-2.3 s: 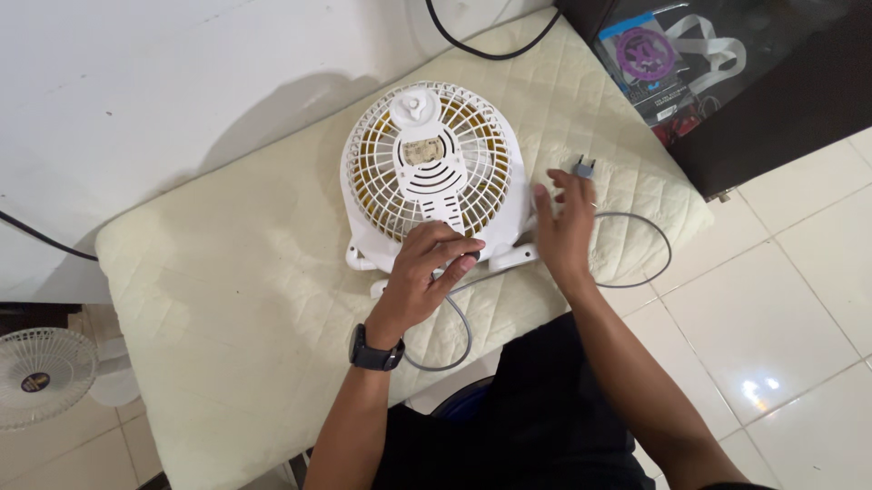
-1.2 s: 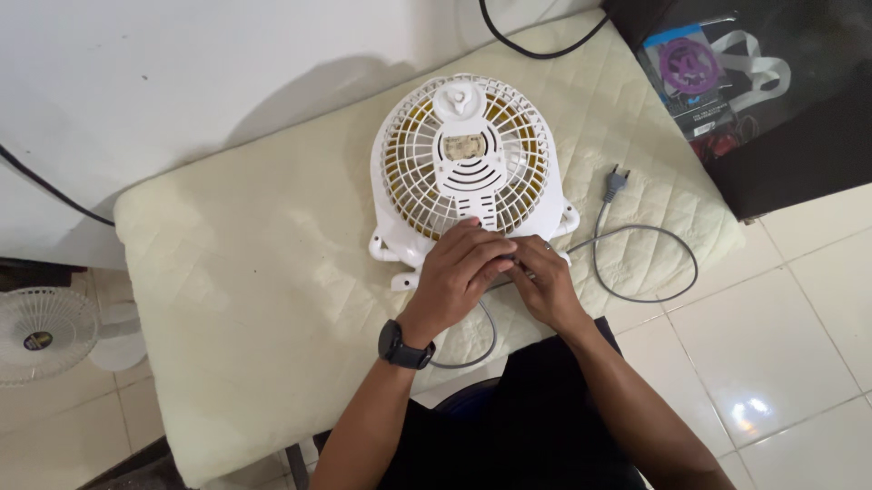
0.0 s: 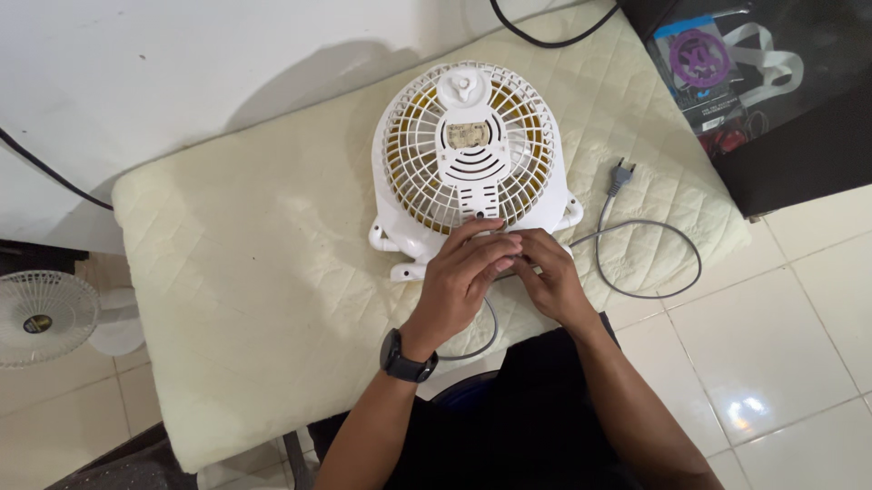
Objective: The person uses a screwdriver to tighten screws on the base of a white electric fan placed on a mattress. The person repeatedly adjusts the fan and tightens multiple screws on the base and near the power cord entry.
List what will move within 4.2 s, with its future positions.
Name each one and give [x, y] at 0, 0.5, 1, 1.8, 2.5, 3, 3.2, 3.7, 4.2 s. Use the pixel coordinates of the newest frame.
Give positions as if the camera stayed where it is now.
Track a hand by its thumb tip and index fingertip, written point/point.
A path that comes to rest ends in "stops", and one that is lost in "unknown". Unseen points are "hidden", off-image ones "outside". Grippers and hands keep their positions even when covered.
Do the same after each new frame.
white electric fan with yellow blades: [470, 165] [470, 165] [470, 165] [444, 158] [426, 172] [430, 166] [432, 167] [449, 161] [452, 163]
black-handled screwdriver: [514, 256] [509, 254] [515, 252] [598, 176] [622, 146] [597, 164] stops
left hand: [512, 262]/[518, 244] [523, 266]/[512, 243] [480, 260]/[472, 223] [354, 212]/[353, 197] [340, 214]/[342, 200] [340, 208]/[342, 196] [343, 208]/[344, 197] [360, 206]/[361, 195] [345, 244]/[375, 205]
right hand: [510, 260]/[505, 240] [507, 264]/[507, 243] [512, 259]/[517, 243] [587, 185]/[571, 177] [599, 157]/[614, 163] [563, 180]/[547, 162] [571, 188]/[560, 180] [594, 179]/[589, 176] [451, 237]/[443, 228]

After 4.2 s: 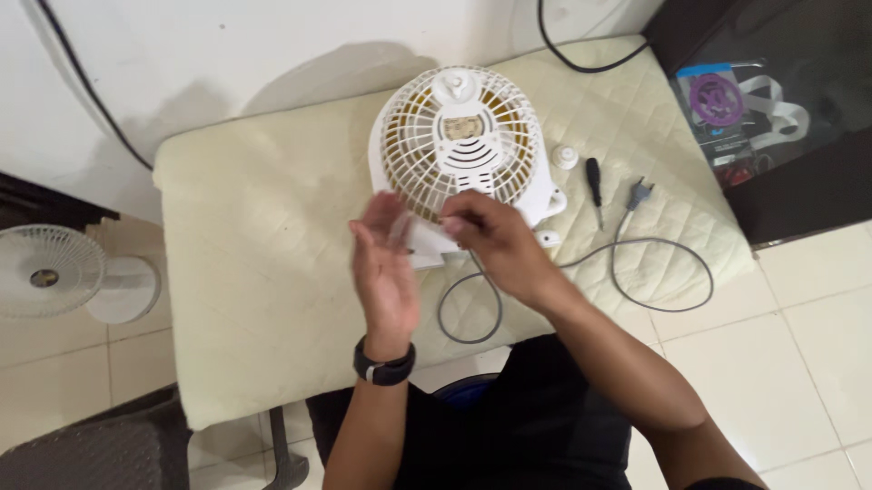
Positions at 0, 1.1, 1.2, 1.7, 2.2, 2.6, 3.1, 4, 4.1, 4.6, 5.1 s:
black-handled screwdriver: [595, 188] [595, 188] [595, 188] [595, 188] [595, 188] [595, 188] [595, 188] [559, 213] [528, 226] [505, 230] [501, 230]
round white plastic cap: [564, 157] [564, 157] [564, 157] [564, 157] [578, 146] [441, 264] [399, 262] [300, 259] stops
left hand: [353, 226]/[384, 195] [272, 194]/[306, 177] [272, 194]/[304, 179] [282, 201]/[281, 183] [373, 216]/[379, 196] [434, 261]/[435, 223] [297, 246]/[278, 229] [447, 190]/[462, 170] [448, 192]/[463, 172] [449, 194]/[463, 174] [459, 192]/[467, 175]
right hand: [452, 228]/[446, 219] [577, 177]/[571, 174] [589, 180]/[583, 179] [615, 173]/[612, 166] [572, 148]/[586, 130] [470, 289]/[463, 263] [611, 185]/[613, 180] [558, 222]/[589, 180] [530, 236]/[557, 199] [502, 242]/[514, 206] [495, 246]/[496, 230]

